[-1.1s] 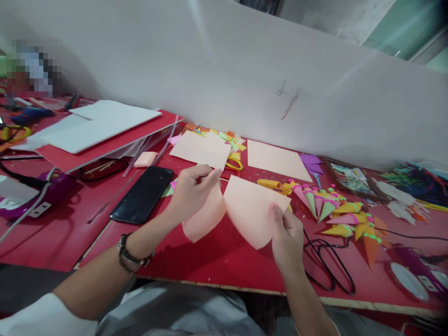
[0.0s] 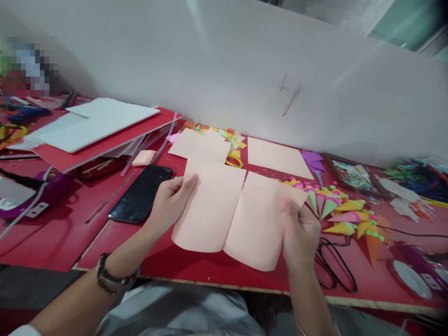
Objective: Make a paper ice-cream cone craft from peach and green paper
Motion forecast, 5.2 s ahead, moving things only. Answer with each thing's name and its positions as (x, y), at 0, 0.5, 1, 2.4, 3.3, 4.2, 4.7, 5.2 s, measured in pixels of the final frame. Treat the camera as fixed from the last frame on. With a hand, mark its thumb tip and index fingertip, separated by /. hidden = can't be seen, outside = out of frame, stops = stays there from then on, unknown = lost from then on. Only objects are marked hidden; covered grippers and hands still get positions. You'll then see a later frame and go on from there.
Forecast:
peach paper half-sheet: (209, 206) (177, 171) (219, 176) stops
peach paper half-sheet: (263, 219) (295, 224) (250, 228) (236, 226) (234, 226) (236, 225) (240, 222) (240, 223)
left hand: (197, 179)/(191, 198) (157, 155)/(161, 164) unknown
right hand: (289, 203)/(282, 211) (322, 210)/(312, 209) (267, 213)/(264, 205) (239, 223)/(244, 229) (238, 218)/(242, 223) (237, 217)/(244, 224) (233, 247)/(221, 241) (248, 254)/(233, 247)

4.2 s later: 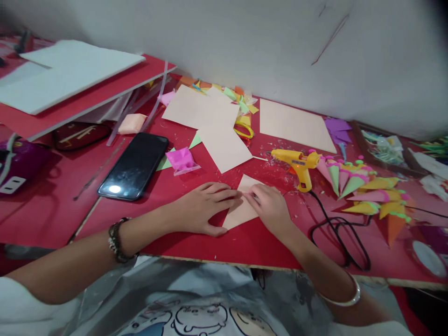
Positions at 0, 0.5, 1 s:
right hand: (246, 194)/(253, 202) (241, 227)/(228, 221) (258, 233)/(241, 226)

